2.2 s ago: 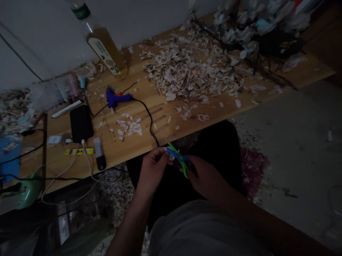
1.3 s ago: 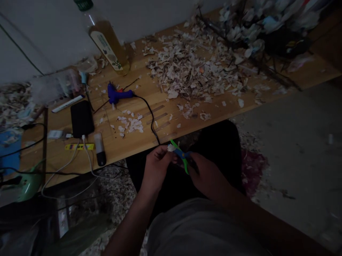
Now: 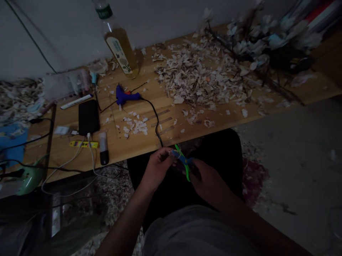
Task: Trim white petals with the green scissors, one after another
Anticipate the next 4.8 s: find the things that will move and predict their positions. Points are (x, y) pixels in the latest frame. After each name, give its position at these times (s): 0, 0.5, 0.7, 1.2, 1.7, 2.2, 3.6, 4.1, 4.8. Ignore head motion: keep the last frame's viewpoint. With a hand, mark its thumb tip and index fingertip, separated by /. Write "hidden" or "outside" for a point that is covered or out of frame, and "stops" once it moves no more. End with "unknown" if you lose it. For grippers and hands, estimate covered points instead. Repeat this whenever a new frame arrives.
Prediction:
white petal: (175, 154) (177, 155) (178, 155) (180, 154) (181, 154) (182, 158) hidden hidden (175, 159)
left hand: (178, 153)/(177, 155) (177, 156)/(177, 154) (176, 153)/(176, 155) (176, 154)/(175, 155) (173, 155)/(177, 156) (174, 158)/(181, 160) (177, 159)/(178, 163) (176, 162)/(180, 161) (177, 161)/(179, 160)
right hand: (190, 172)/(187, 167) (191, 172)/(186, 167) (190, 171)/(187, 167) (191, 170)/(187, 167) (190, 171)/(187, 166) (189, 173)/(186, 169) (193, 174)/(191, 174) stops

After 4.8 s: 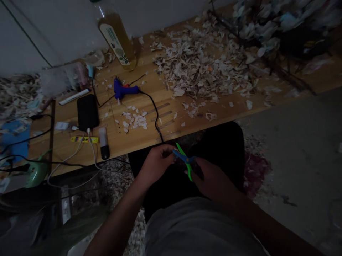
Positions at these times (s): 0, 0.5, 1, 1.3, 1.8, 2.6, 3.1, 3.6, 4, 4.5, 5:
green and blue scissors: (186, 159) (191, 154) (185, 159) (187, 157) (185, 161) (184, 158) (185, 158) (184, 159) (184, 158) (185, 159) (186, 161)
right hand: (192, 171)/(190, 166) (195, 165)/(192, 165) (192, 169)/(189, 168) (191, 169)/(189, 165) (191, 172)/(189, 167) (189, 171)/(188, 167) (191, 171)/(189, 167) (193, 170)/(190, 166) (192, 170)/(189, 167) (193, 171)/(190, 167) (195, 172)/(191, 170)

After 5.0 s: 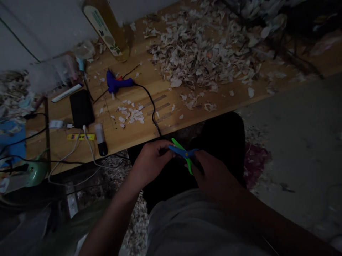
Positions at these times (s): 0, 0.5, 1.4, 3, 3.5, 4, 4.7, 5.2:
green and blue scissors: (185, 154) (186, 154) (208, 147) hidden (203, 131) stops
white petal: hidden hidden hidden hidden (149, 44) (137, 41) hidden hidden
left hand: (173, 152)/(180, 151) (175, 152)/(179, 156) (154, 140)/(152, 138) (171, 73)/(170, 74) (150, 48)/(150, 52) (143, 43)/(143, 41) (176, 83)/(179, 82) (189, 81)/(184, 77)
right hand: (194, 165)/(190, 163) (196, 164)/(192, 162) (205, 156)/(206, 154) unknown

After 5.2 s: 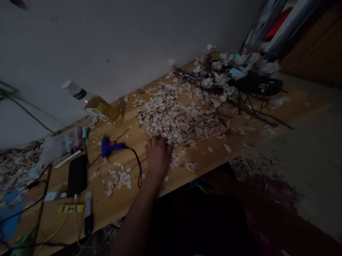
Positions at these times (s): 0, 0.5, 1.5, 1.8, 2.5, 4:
green and blue scissors: (198, 186) (198, 186) (199, 188) (207, 214) (152, 225) (170, 225)
white petal: hidden (162, 140) (147, 189) (139, 212) (140, 232) (142, 227)
left hand: (171, 144)/(167, 140) (161, 139)/(163, 138) (144, 193)/(147, 184) (133, 213)/(139, 204) (138, 243)/(133, 242) (139, 231)/(138, 221)
right hand: (201, 188)/(195, 180) (200, 184)/(197, 178) (207, 194)/(199, 187) (187, 222)/(187, 200) outside/(145, 220) (164, 253)/(167, 228)

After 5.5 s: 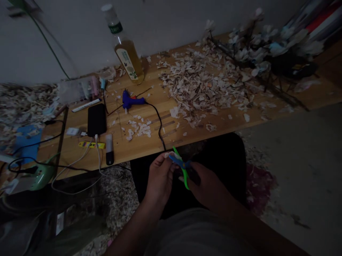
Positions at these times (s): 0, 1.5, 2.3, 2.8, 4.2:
white petal: (170, 156) (174, 159) (169, 164) (171, 162) (172, 160)
left hand: (175, 154)/(174, 155) (178, 159)/(175, 158) (174, 167)/(171, 158) (179, 162)/(176, 160) (181, 163)/(176, 157)
right hand: (185, 176)/(183, 169) (184, 180)/(182, 171) (185, 184)/(183, 175) (188, 182)/(187, 173) (187, 180)/(184, 174)

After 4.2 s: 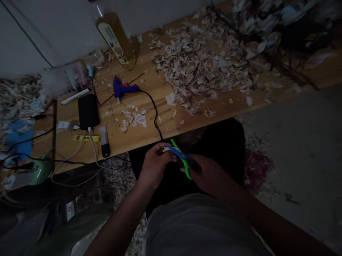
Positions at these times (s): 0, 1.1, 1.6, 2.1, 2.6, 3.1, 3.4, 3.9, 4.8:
white petal: (167, 149) (169, 150) (171, 149) (172, 149) (174, 150) stops
left hand: (177, 152)/(172, 147) (175, 153)/(173, 152) (175, 157)/(174, 148) (178, 152)/(173, 142) (176, 152)/(174, 154) (177, 153)/(175, 152) (177, 153)/(174, 153) (178, 153)/(175, 156) (177, 150)/(175, 150)

